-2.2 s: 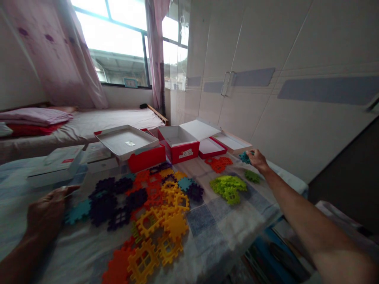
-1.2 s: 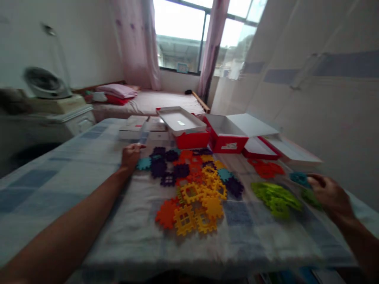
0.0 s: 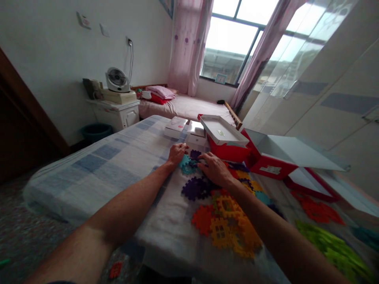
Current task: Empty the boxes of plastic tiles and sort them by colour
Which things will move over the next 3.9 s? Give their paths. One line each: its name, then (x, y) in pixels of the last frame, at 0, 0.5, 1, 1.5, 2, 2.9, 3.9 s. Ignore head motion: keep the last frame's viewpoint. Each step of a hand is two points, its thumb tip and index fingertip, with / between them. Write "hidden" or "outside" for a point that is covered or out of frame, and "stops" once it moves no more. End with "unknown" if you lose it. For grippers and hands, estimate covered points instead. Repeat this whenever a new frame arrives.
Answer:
bunch of teal tiles: (189, 168) (189, 168) (189, 168) (194, 166) (189, 165) (203, 158) (203, 157)
right hand: (198, 164)/(198, 161) (201, 159)/(197, 156) (196, 166)/(195, 160) (199, 161)/(200, 158) (191, 169)/(191, 164) (204, 157)/(207, 161) (203, 156)/(204, 157)

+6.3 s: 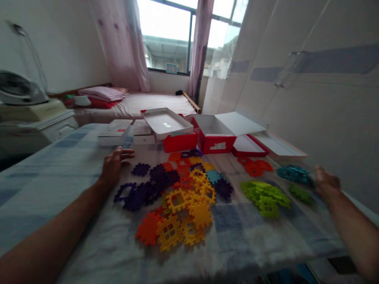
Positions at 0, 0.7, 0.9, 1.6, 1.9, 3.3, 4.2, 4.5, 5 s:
bunch of purple tiles: (158, 173) (155, 174) (153, 173) (143, 164) (144, 164) hidden hidden hidden hidden
purple plastic tile: (171, 177) (171, 177) (171, 177) (169, 180) (165, 180) (161, 185) stops
bunch of orange tiles: hidden hidden hidden (171, 159) (171, 159) (171, 159) (177, 160) (172, 160) (163, 167)
left hand: (122, 147)/(130, 154) (158, 177)/(161, 166) (157, 175)/(157, 169) (144, 158)/(144, 155) (145, 160)/(145, 155) (159, 178)/(162, 168) (157, 173)/(161, 168) stops
right hand: (312, 163)/(302, 169) (182, 178)/(178, 169) (171, 179)/(169, 167) (170, 188)/(170, 175) (171, 183)/(172, 179) (178, 173)/(175, 167) (186, 162)/(183, 159) (180, 158)/(176, 157) (161, 168)/(166, 164)

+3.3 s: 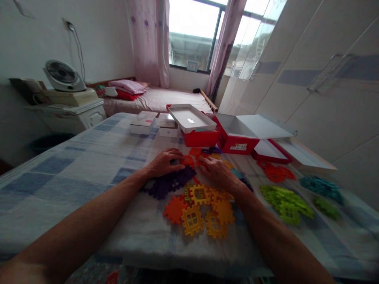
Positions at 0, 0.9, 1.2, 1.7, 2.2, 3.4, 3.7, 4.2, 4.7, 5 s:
bunch of orange tiles: (196, 152) (201, 154) (196, 153) (188, 159) (227, 147) (266, 168) (266, 168) (266, 168) (266, 168) hidden
orange window tile: hidden hidden hidden hidden (202, 153) (202, 153) (202, 153) (197, 151) (208, 149) (255, 156)
left hand: (184, 168)/(186, 160) (182, 163)/(184, 159) (181, 162)/(183, 159) (181, 162)/(183, 157) (180, 159)/(182, 154) stops
right hand: (202, 166)/(198, 161) (209, 158)/(205, 154) (203, 153)/(199, 151) (185, 159)/(189, 157) (230, 147)/(230, 147) (272, 149)/(268, 151) (223, 156)/(220, 154) (199, 154)/(199, 152) (218, 145)/(215, 149) (261, 152)/(258, 156)

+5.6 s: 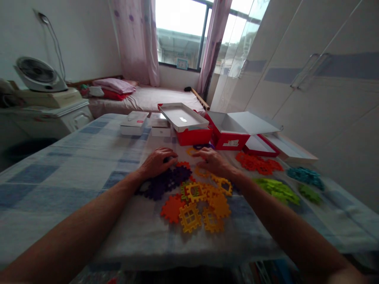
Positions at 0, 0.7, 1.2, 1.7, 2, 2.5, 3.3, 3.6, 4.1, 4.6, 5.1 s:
purple plastic tile: (181, 174) (186, 165) (179, 160) (168, 151) (169, 152) (158, 153) (158, 153) (158, 153) (158, 153) hidden hidden
orange plastic tiles: (184, 166) (184, 166) (184, 166) (184, 169) (186, 165) (185, 171) (195, 159) (198, 156) (199, 156) (185, 172) (219, 147)
yellow frame tile: (196, 192) (196, 192) (196, 192) (196, 192) (196, 192) (196, 192) (191, 180) (190, 177) (185, 175) (176, 143) (179, 144)
left hand: (177, 160)/(178, 158) (179, 169)/(182, 161) (182, 166)/(183, 158) (169, 149)/(169, 146) (168, 150)/(170, 146) (168, 151)/(170, 146) (185, 186)/(190, 169) (187, 182)/(193, 174) (187, 182)/(195, 172) (176, 148)/(178, 147) (181, 151)/(177, 147)
right hand: (199, 163)/(193, 157) (192, 162)/(187, 159) (187, 162)/(182, 157) (186, 176)/(182, 161) (190, 164)/(184, 155) (187, 168)/(186, 168) (196, 163)/(195, 163) (198, 158)/(198, 159) (199, 157)/(200, 159) (189, 174)/(188, 172) (223, 151)/(216, 140)

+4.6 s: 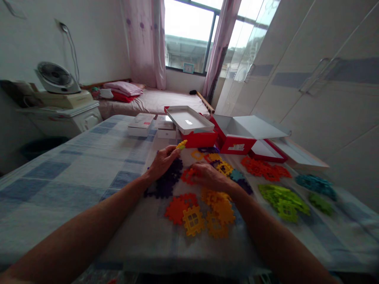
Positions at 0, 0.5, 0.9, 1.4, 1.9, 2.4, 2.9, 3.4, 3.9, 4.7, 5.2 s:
orange plastic tiles: (189, 175) (225, 151) (253, 165) (253, 165) (253, 165) (253, 165) hidden hidden hidden hidden hidden
yellow frame tile: (181, 145) (185, 147) (186, 146) (187, 160) (180, 156) (193, 163) (195, 176) stops
lime green tile: hidden hidden (192, 151) (203, 163) (275, 192) (291, 194) (291, 194) (291, 194) hidden hidden hidden
solid teal tile: (237, 175) (237, 175) (237, 175) (237, 175) (237, 175) (237, 175) (242, 170) (236, 176) (254, 166) (313, 180) (313, 180)
left hand: (181, 150)/(183, 149) (186, 154)/(182, 150) (186, 155)/(187, 152) (188, 159)/(191, 160) (184, 153)/(184, 158) (193, 172)/(198, 167) (192, 174)/(195, 170) (185, 162)/(186, 162) (181, 160)/(182, 160) stops
right hand: (193, 176)/(193, 175) (228, 154)/(222, 143) (251, 152)/(249, 145) (202, 160)/(198, 156) (279, 184)/(274, 178) (238, 179)/(241, 176) (244, 168)/(243, 171) (235, 179)/(235, 174) (255, 167)/(253, 160) (324, 174)/(330, 170) (257, 189)/(251, 180)

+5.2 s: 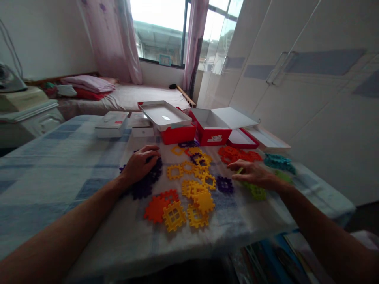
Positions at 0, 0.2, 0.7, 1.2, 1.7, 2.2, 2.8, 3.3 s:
purple window tile: (224, 185) (222, 183) (195, 160) (161, 165) stops
purple plastic tile: (196, 159) (196, 159) (196, 159) (196, 159) (186, 145) (158, 156) stops
purple plastic tile: (188, 144) (188, 144) (188, 144) (188, 144) (186, 145) (184, 145) (188, 138) (157, 158)
left hand: (159, 158)/(161, 158) (154, 152)/(158, 152) (139, 145)/(142, 143) (140, 144)/(146, 149) stops
right hand: (233, 175)/(228, 168) (225, 185)/(222, 179) (197, 156)/(199, 156) (191, 145)/(193, 141) (199, 145)/(200, 147) (184, 142)/(182, 143) (191, 140)/(190, 142) (192, 155)/(190, 154)

